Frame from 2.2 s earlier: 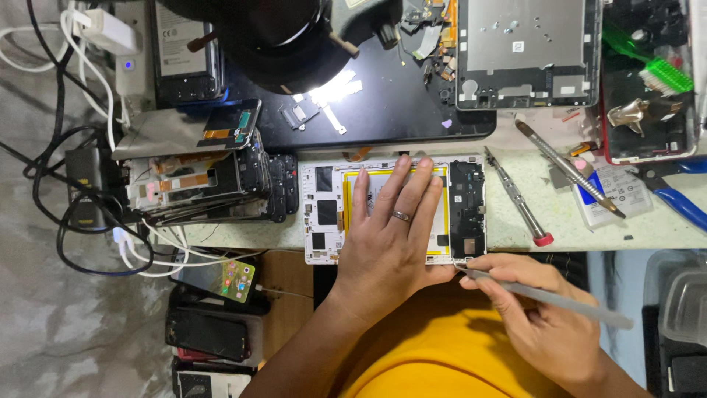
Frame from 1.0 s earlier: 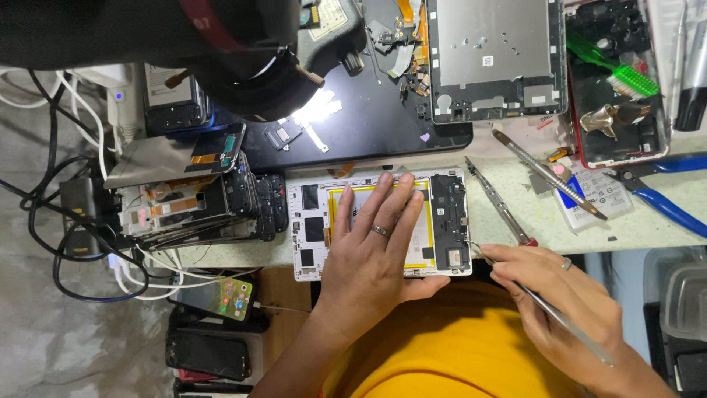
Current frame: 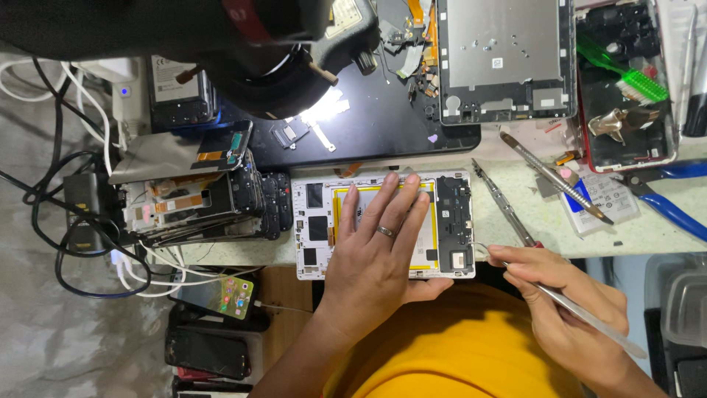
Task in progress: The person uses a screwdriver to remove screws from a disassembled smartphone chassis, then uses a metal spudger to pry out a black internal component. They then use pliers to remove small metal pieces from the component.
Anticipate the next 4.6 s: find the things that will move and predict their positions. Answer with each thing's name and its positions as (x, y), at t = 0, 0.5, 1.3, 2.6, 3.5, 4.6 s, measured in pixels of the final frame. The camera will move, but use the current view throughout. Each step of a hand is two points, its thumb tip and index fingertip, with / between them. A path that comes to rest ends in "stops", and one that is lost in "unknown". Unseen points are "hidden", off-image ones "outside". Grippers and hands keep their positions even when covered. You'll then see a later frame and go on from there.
curved metal tweezers: (563, 302) (572, 292) (559, 304) (538, 175) (536, 169) (536, 169)
black plastic speaker assembly: (454, 224) (454, 224) (454, 224) (454, 224) (455, 229) (497, 201)
left hand: (448, 282)/(420, 197) (449, 282)/(422, 197) (453, 279)/(423, 200) (458, 282)/(435, 206) (453, 275)/(430, 205) (442, 229)/(445, 208)
right hand: (518, 272)/(513, 263) (524, 267)/(522, 259) (512, 273)/(512, 256) (541, 206)/(553, 186) (486, 257)/(465, 225) (560, 193)/(540, 169)

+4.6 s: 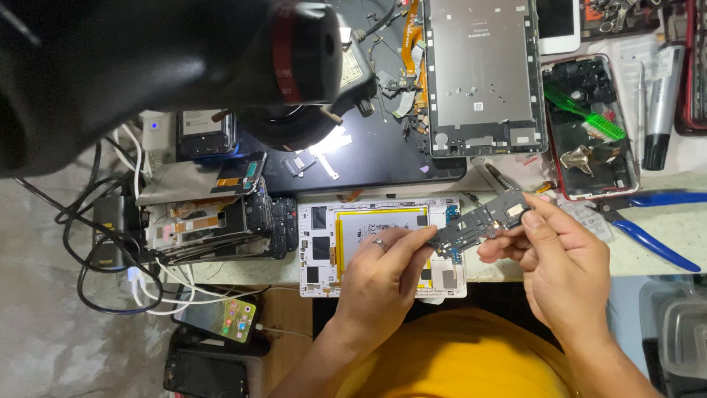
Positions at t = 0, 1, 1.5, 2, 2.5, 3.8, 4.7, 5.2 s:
black plastic speaker assembly: (478, 224) (450, 263) (476, 259) (486, 261) (486, 262) (484, 259) (488, 248) (462, 249)
left hand: (428, 249)/(431, 230) (445, 240)/(450, 231) (464, 244)/(465, 235) (470, 241)/(482, 221) (493, 242)/(471, 220) (477, 242)/(462, 237) (460, 233)/(470, 232) (427, 220)/(431, 222)
right hand: (534, 217)/(517, 196) (486, 235)/(468, 232) (491, 250)/(490, 236) (494, 239)/(483, 218) (514, 240)/(478, 238) (491, 244)/(491, 235) (497, 236)/(486, 230) (648, 173)/(648, 161)

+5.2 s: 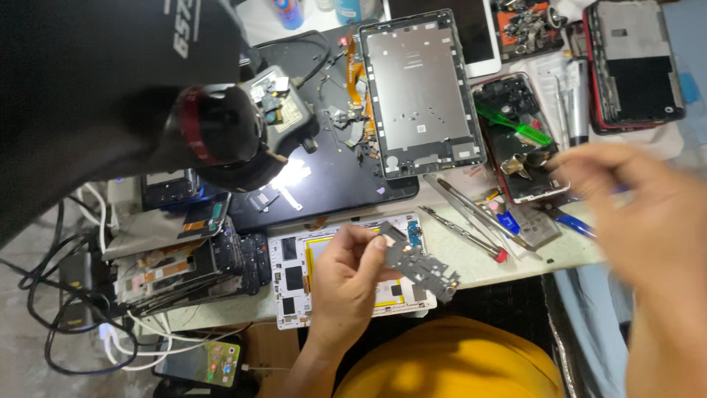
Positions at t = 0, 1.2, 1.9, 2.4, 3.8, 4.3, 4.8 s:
black plastic speaker assembly: (419, 263) (403, 277) (410, 270) (407, 267) (404, 283) (408, 286) (414, 296)
blue-handled cutting pliers: (572, 222) (605, 222) (488, 276) (444, 268) (481, 284) (475, 289) (485, 299)
left hand: (381, 239)/(386, 241) (397, 245)/(404, 250) (400, 250)/(415, 245) (397, 252)/(412, 243) (396, 270)/(413, 252) (403, 279)/(418, 269) (412, 281)/(427, 280)
right hand: (569, 172)/(568, 162) (621, 246)/(594, 219) (498, 298)/(500, 264) (457, 287)/(451, 256) (506, 293)/(505, 298) (493, 300)/(490, 302) (477, 317)/(468, 292)

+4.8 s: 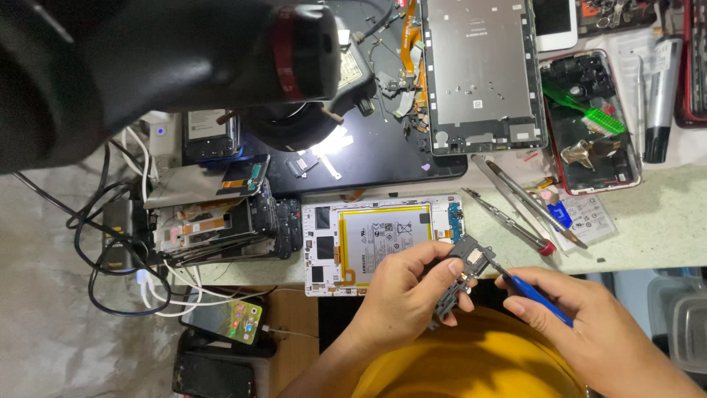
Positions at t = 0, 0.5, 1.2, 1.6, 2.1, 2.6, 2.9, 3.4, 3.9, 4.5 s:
black plastic speaker assembly: (456, 279) (456, 277) (451, 270) (450, 267) (453, 267) (456, 264) (460, 267) (459, 273) (459, 271) (467, 269)
blue-handled cutting pliers: (525, 291) (523, 292) (508, 293) (509, 288) (511, 290) (509, 292) (510, 296) (515, 302) stops
left hand: (456, 263)/(471, 264) (456, 259)/(471, 269) (449, 250)/(470, 255) (449, 251)/(468, 252) (453, 248)/(469, 255) (457, 247)/(471, 258) (465, 250)/(479, 260) (465, 257)/(480, 266) (462, 253)/(476, 268) (468, 254)/(486, 260)
right hand: (513, 309)/(504, 283) (512, 307)/(499, 294) (525, 293)/(491, 303) (514, 306)/(495, 290) (519, 301)/(496, 293) (518, 307)/(495, 294) (520, 313)/(491, 294) (520, 317)/(497, 300) (516, 302)/(512, 306) (530, 293)/(497, 297)

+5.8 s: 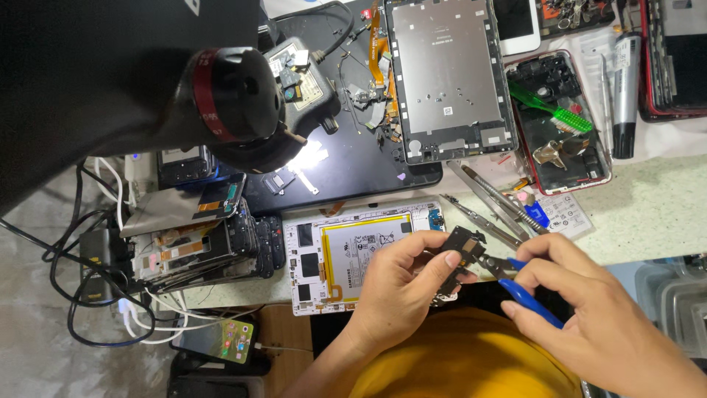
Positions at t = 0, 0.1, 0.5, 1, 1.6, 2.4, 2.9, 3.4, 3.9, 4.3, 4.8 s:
black plastic speaker assembly: (453, 265) (455, 267) (453, 275) (455, 276) (464, 276) (470, 252) (470, 254) (456, 276) (443, 237) (465, 211) (526, 170)
blue-handled cutting pliers: (517, 282) (516, 283) (512, 284) (500, 293) (505, 289) (509, 279) (497, 278) (517, 285) (541, 265) (559, 261) (592, 242)
left hand: (455, 257)/(465, 249) (457, 258)/(467, 250) (453, 258)/(461, 257) (450, 248)/(459, 260) (455, 245)/(471, 254) (474, 271)/(467, 224) (469, 261)/(485, 238) (456, 257)/(476, 256) (439, 242)/(449, 229) (500, 232)/(479, 201) (539, 192)/(533, 149)
right hand: (511, 309)/(527, 294) (510, 313)/(526, 302) (512, 295)/(504, 272) (515, 293)/(481, 280) (524, 282)/(481, 287) (514, 290)/(504, 266) (511, 279)/(483, 266) (538, 268)/(497, 290) (543, 279)/(529, 257) (545, 269)/(559, 217) (574, 268)/(598, 254)

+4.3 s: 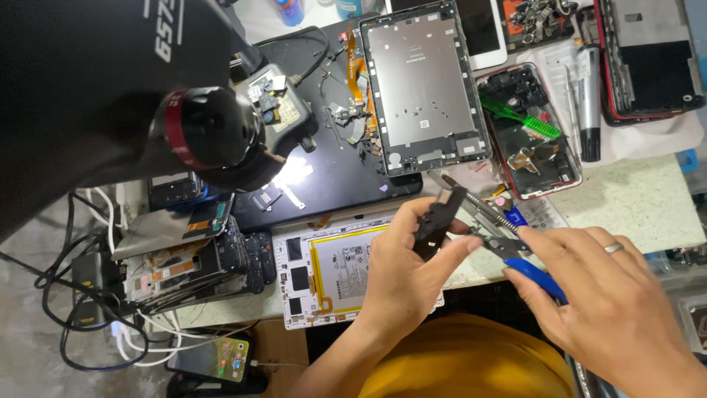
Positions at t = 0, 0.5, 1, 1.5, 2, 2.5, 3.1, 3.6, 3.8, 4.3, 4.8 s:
black plastic speaker assembly: (439, 223) (492, 182) (518, 110) (417, 240) (389, 275) (400, 296) (402, 278) (416, 288) (422, 291) (430, 293) (419, 249)
blue-handled cutting pliers: (530, 268) (563, 247) (600, 242) (519, 258) (483, 240) (463, 237) (554, 217) (510, 302) (513, 306) (519, 301) (511, 304)
left hand: (472, 243)/(452, 213) (505, 203)/(496, 163) (531, 117)/(519, 88) (406, 248)/(421, 226) (404, 282)/(395, 253) (411, 303)/(400, 272) (421, 287)/(402, 260) (435, 297)/(419, 265) (436, 301)/(428, 269) (437, 307)/(441, 279) (431, 298)/(344, 237)
right hand: (519, 276)/(527, 225) (549, 273)/(569, 259) (579, 266)/(610, 253) (508, 270)/(531, 235) (488, 253)/(488, 220) (465, 248)/(469, 221) (522, 215)/(555, 199) (507, 339)/(529, 329) (515, 339)/(537, 325) (524, 330)/(543, 318) (504, 319)/(488, 285)

